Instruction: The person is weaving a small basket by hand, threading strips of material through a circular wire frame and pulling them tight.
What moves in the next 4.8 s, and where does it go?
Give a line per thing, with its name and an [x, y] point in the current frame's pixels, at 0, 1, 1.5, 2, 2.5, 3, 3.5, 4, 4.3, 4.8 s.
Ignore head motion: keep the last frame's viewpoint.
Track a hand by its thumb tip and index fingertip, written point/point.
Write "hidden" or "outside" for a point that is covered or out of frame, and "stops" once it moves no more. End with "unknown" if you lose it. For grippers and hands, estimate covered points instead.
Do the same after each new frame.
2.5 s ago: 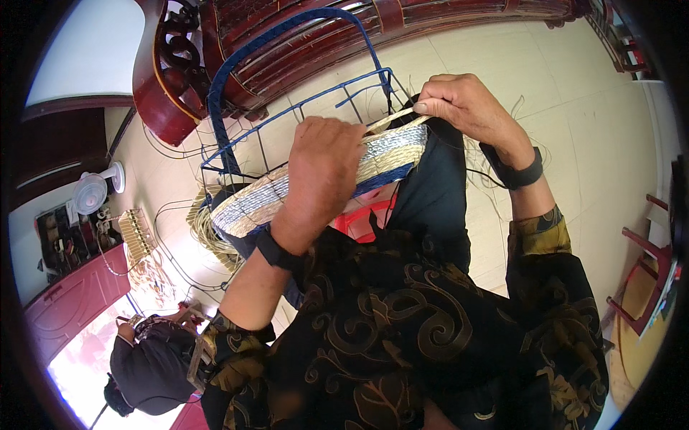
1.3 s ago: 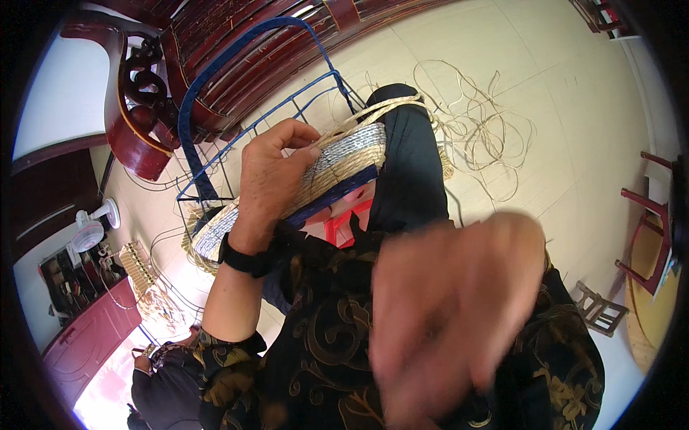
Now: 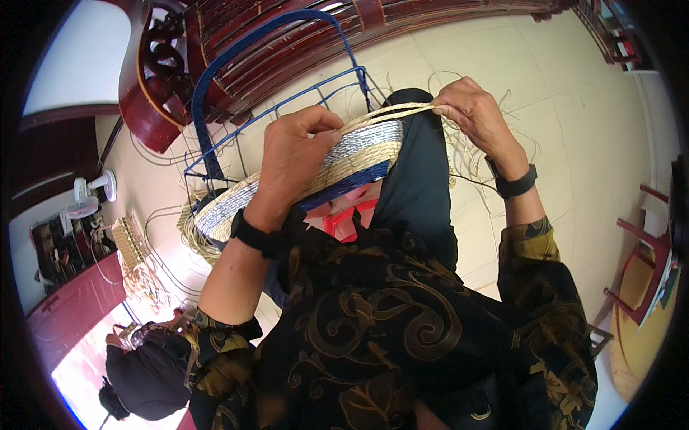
woven wire-frame basket with blue handle: [336, 159] [329, 167] [326, 172] [318, 174] [322, 170] [316, 167] [283, 191] [283, 195] [282, 194] [278, 192]
pale straw weaving strands: [388, 111] [347, 135] [342, 139] [344, 139] [350, 134] [342, 136] [350, 133] [357, 136] [361, 132] [358, 130]
thin dark binding thread: hidden hidden [333, 125] [335, 126] [339, 115] [329, 113] [342, 121] [354, 130] [326, 117] [344, 99]
left hand: [342, 125]/[345, 118] [342, 173]/[349, 154] [330, 107]/[328, 106] [325, 100]/[325, 105] [331, 94]/[334, 102] [317, 89]/[316, 91] [348, 137]/[345, 117] [354, 136]/[350, 129] [353, 135]/[349, 129] [345, 131]/[344, 136]
right hand: [440, 105]/[442, 96] [361, 123]/[365, 121] [360, 124]/[364, 121] [364, 119]/[371, 126] [368, 118]/[373, 124] [355, 120]/[368, 121] [357, 122]/[369, 124] [367, 123]/[367, 117] [381, 106]/[353, 113] [375, 104]/[374, 108]

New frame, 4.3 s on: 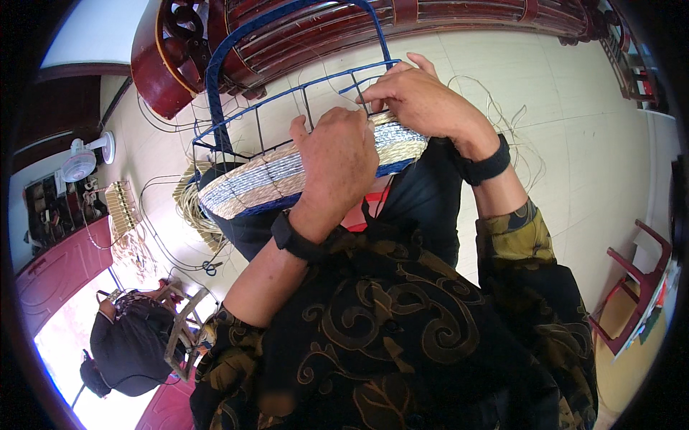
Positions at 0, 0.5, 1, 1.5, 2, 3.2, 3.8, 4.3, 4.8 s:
woven wire-frame basket with blue handle: [291, 167] [287, 164] [280, 161] [340, 137] [341, 144] [276, 166] [277, 157] [288, 156] [300, 135]
pale straw weaving strands: [380, 116] [377, 114] [372, 108] [388, 103] [352, 121] [372, 113] [371, 104] [377, 104] [403, 91]
thin dark binding thread: [347, 96] [368, 80] hidden hidden hidden [341, 87] [359, 77] [366, 81] hidden
left hand: [372, 118]/[368, 111] [365, 112]/[362, 118] [371, 101]/[375, 91] [349, 83]/[352, 96] [353, 86]/[345, 97] [359, 96]/[368, 90] [363, 107]/[364, 100] [367, 96]/[366, 101] [397, 90]/[380, 88]
right hand: [403, 93]/[374, 96] [398, 91]/[396, 95] [411, 85]/[420, 91] [422, 59]/[416, 51] [369, 106]/[376, 106] [390, 105]/[387, 98] [397, 96]/[392, 88] [399, 95]/[395, 89] [409, 132]/[419, 82]

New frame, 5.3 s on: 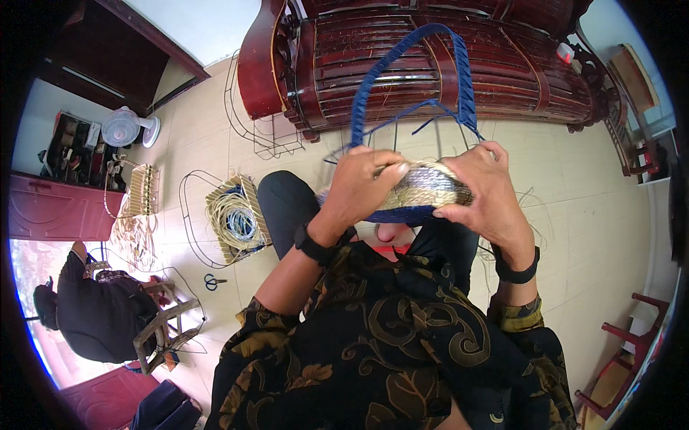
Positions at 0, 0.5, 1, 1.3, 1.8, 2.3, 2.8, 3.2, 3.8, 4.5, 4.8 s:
woven wire-frame basket with blue handle: [415, 183] [379, 210] [403, 208] [429, 206] [438, 198] [436, 195] [430, 184] [427, 182] [404, 191] [388, 206] [402, 201]
pale straw weaving strands: [426, 163] [367, 193] [398, 192] [450, 179] [464, 173] [466, 169] [465, 151] [462, 151] [417, 165] [376, 187] [396, 177]
left hand: [410, 158]/[410, 156] [360, 185]/[370, 172] [367, 192]/[373, 175] [335, 183]/[334, 171] [366, 145]/[359, 159] [352, 134]/[353, 137] [238, 236]/[261, 246] [382, 130]/[370, 115] [362, 245]/[368, 242] [361, 197]/[362, 170] [365, 187]/[364, 176]
right hand: [443, 209]/[448, 157] [399, 226]/[387, 188] [437, 220]/[424, 181] [493, 217]/[495, 169] [509, 213]/[516, 166] [503, 212]/[512, 162] [499, 195]/[505, 147] [483, 193]/[489, 145] [440, 200]/[429, 152] [419, 174]/[401, 164] [459, 160]/[450, 147]

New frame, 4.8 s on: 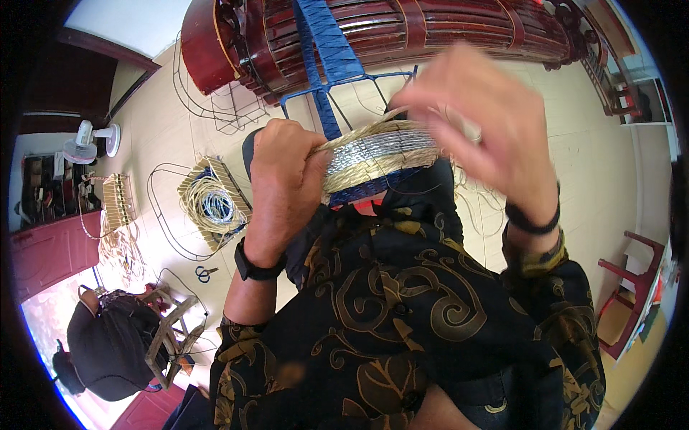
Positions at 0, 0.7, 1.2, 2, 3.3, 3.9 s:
woven wire-frame basket with blue handle: [371, 154] [343, 160] [363, 150] [350, 153] [344, 157] [332, 153]
pale straw weaving strands: [361, 130] [344, 99] [369, 97] [353, 77] [364, 61] [367, 52]
left hand: [330, 145]/[327, 134] [311, 120]/[310, 123] [306, 121]/[306, 113] [298, 113]/[298, 112] [314, 107]/[316, 91] [291, 99]/[291, 88]
right hand: [427, 104]/[416, 91] [370, 123]/[369, 106] [521, 188]/[473, 176] [414, 105]/[416, 97] [406, 76]/[395, 53] [414, 84]/[402, 67]

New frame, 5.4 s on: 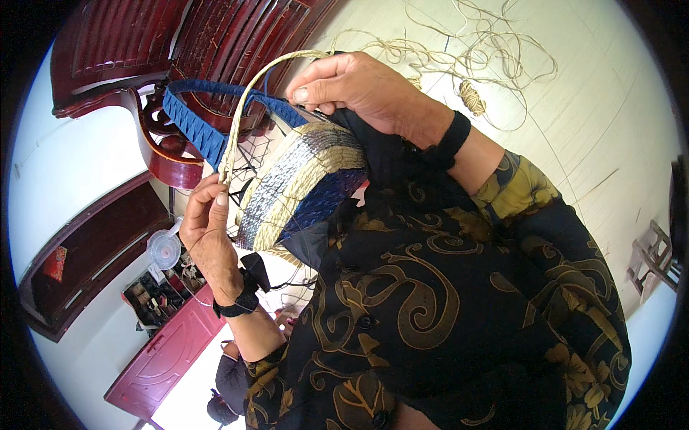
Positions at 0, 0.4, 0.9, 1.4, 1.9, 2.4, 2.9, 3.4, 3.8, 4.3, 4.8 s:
woven wire-frame basket with blue handle: [296, 172] [297, 180] [313, 171] [326, 177] [328, 208] [304, 201] [371, 138] [370, 143] [368, 157] [371, 146] [374, 140]
pale straw weaving strands: [256, 78] [256, 87] [259, 83] [252, 95] [257, 101] [248, 166] [311, 114] [310, 132] [338, 142] [356, 127] [355, 123]
thin dark binding thread: [278, 99] [320, 56] [322, 113] [275, 96] [259, 159] [331, 168] [410, 180] [410, 180] [410, 180] [443, 192] [399, 155]
left hand: [230, 186]/[228, 178] [232, 184]/[232, 175] [286, 177]/[284, 152] [315, 148]/[307, 151] [325, 138]/[330, 142] [223, 203]/[221, 166] [306, 181]/[291, 167] [309, 164]/[288, 150] [319, 163]/[315, 152] [332, 155]/[331, 151] [333, 139]/[336, 147]
right hand: [305, 90]/[297, 93] [355, 70]/[329, 64] [341, 22]/[326, 30] [315, 89]/[300, 102] [303, 144]/[302, 146] [526, 44]/[520, 42] unknown

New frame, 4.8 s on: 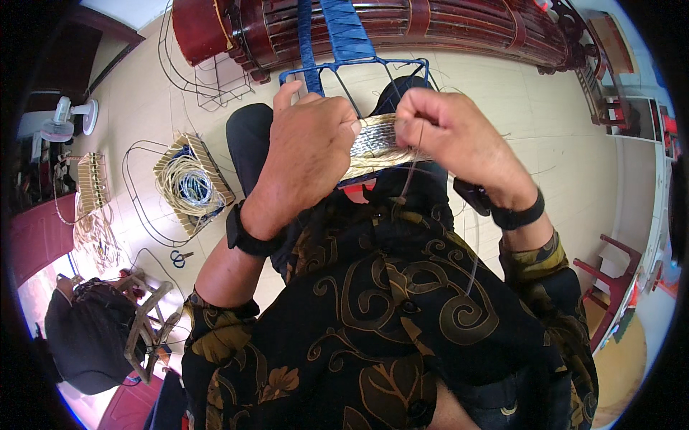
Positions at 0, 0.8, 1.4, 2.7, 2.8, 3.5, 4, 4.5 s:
woven wire-frame basket with blue handle: [374, 140] [374, 146] [377, 146] [372, 157] [373, 156] [372, 148] [377, 148] [368, 141]
pale straw weaving strands: [377, 118] [375, 151] [384, 143] [379, 157] [384, 156] [389, 134] [397, 136] [396, 121]
thin dark binding thread: [416, 156] [360, 100] [387, 100] [357, 106] [359, 101] [470, 54] [493, 60] [459, 96]
left hand: [360, 115]/[352, 122] [338, 109]/[356, 98] [334, 124]/[329, 122] [337, 78]/[341, 73] [347, 79]/[345, 73] [351, 115]/[338, 117] [345, 121]/[332, 122] [347, 112]/[337, 112]
right hand: [405, 115]/[409, 127] [370, 81]/[384, 73] [410, 66]/[412, 63] [373, 108]/[378, 104] [375, 106]/[379, 106] [497, 67]/[479, 66] [509, 66]/[499, 66] [508, 52]/[497, 54]

